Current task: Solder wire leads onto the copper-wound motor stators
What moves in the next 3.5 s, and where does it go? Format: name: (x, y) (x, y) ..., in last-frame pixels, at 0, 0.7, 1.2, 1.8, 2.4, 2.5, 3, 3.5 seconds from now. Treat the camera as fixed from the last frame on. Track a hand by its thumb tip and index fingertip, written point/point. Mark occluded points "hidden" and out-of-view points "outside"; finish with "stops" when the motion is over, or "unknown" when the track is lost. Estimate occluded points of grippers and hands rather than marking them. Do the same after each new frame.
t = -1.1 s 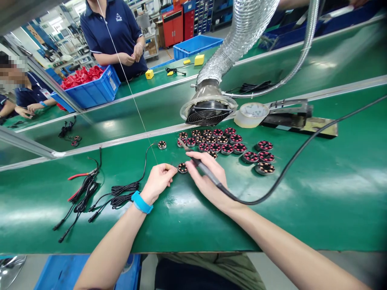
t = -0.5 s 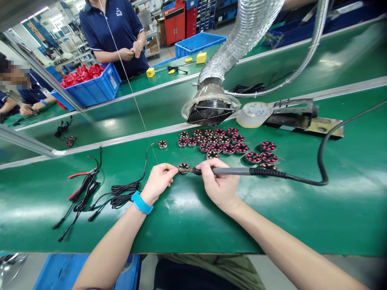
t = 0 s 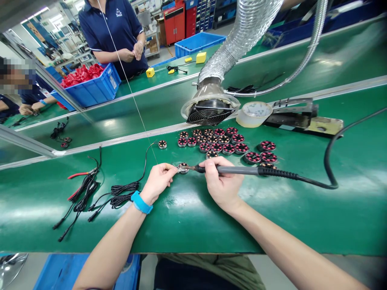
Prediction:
grey soldering iron: (235, 170) (210, 171) (195, 171) (192, 168) (191, 170) (189, 173) (191, 172) (210, 164)
thin solder wire: (134, 98) (134, 99) (132, 96) (125, 89) (128, 92) (128, 93) (126, 94) hidden
left hand: (179, 169)/(177, 173) (179, 169)/(177, 173) (178, 168)/(176, 173) (174, 168)/(168, 172) (178, 170)/(175, 172) (179, 170)/(175, 173) (178, 165)/(175, 170) unknown
right hand: (207, 160)/(200, 168) (193, 161)/(187, 158) (184, 171)/(177, 156) (184, 170)/(176, 156) (182, 171)/(173, 158) (182, 170)/(172, 159) (182, 169)/(173, 160) (200, 156)/(194, 144)

